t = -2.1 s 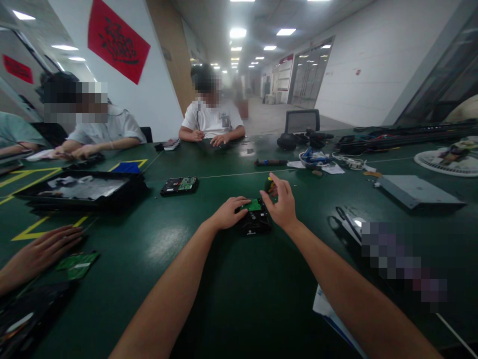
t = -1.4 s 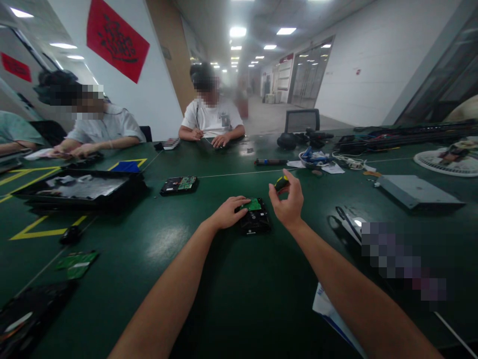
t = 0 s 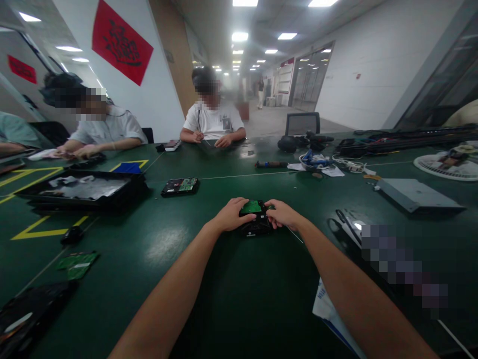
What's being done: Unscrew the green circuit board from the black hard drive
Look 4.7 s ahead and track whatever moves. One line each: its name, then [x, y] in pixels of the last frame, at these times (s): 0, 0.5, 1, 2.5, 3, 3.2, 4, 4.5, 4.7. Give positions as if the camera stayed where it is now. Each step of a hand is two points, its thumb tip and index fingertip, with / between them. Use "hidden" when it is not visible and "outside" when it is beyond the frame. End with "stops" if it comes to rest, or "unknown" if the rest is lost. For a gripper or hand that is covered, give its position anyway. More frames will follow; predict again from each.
black hard drive with green circuit board: [255, 218] [253, 222] [253, 224] [239, 210] [241, 209] [242, 208] [243, 206] stops
left hand: [255, 216]/[250, 200] [253, 223]/[255, 203] [252, 226]/[253, 205] [230, 220]/[229, 218] [253, 228]/[236, 209] [254, 228]/[237, 208] [241, 223]/[239, 200] [249, 218]/[245, 201] [249, 217]/[246, 202]
right hand: [268, 213]/[263, 206] [263, 205]/[259, 202] [261, 209]/[254, 207] [261, 212]/[256, 210] [261, 213]/[256, 212] [260, 214]/[256, 213] [255, 220]/[249, 215] [256, 221]/[249, 220] [256, 220]/[248, 219]

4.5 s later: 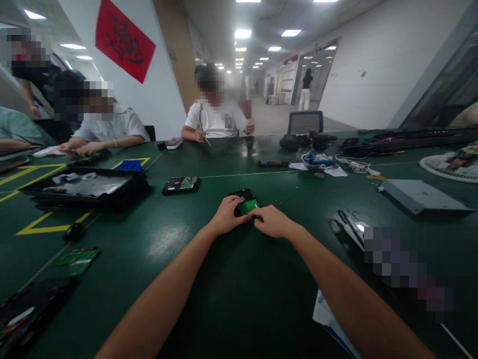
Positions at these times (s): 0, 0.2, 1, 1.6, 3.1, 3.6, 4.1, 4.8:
black and yellow screwdriver: hidden hidden [284, 225] [285, 229] [306, 221] hidden hidden hidden
left hand: [250, 217]/[246, 200] [250, 216]/[246, 201] [250, 222]/[250, 204] [251, 226]/[253, 206] stops
right hand: [256, 220]/[250, 219] [256, 220]/[249, 218] [269, 203]/[264, 203] [261, 205]/[262, 205] [285, 201]/[284, 201] [280, 205]/[279, 204] [251, 210]/[251, 211] [247, 215]/[247, 217]

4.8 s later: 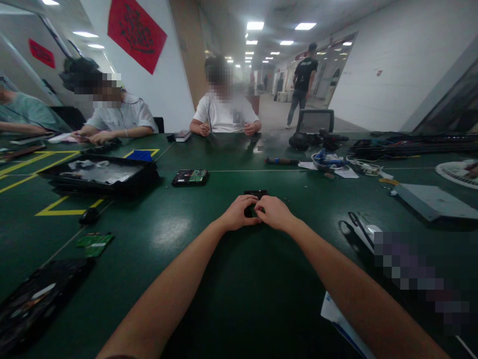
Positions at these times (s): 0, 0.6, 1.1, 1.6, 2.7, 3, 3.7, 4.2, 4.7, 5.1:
black and yellow screwdriver: hidden hidden hidden [291, 188] [266, 186] [265, 186] [265, 188] [263, 189] [263, 195] [264, 195]

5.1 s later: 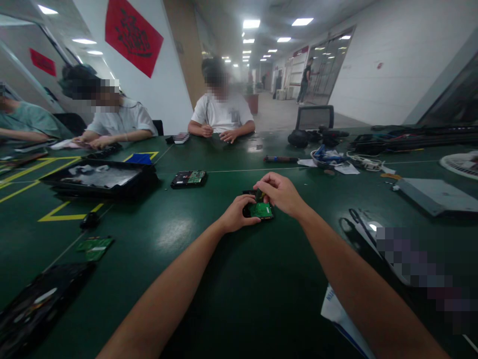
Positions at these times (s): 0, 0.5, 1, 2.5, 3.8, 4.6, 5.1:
black and yellow screwdriver: [260, 194] [260, 194] [259, 192] [269, 190] stops
left hand: [259, 222]/[258, 203] [259, 222]/[259, 203] [259, 222]/[258, 203] [267, 216]/[264, 200] stops
right hand: [257, 182]/[258, 187] [257, 183]/[257, 189] [259, 180]/[251, 182] [270, 180]/[266, 182] stops

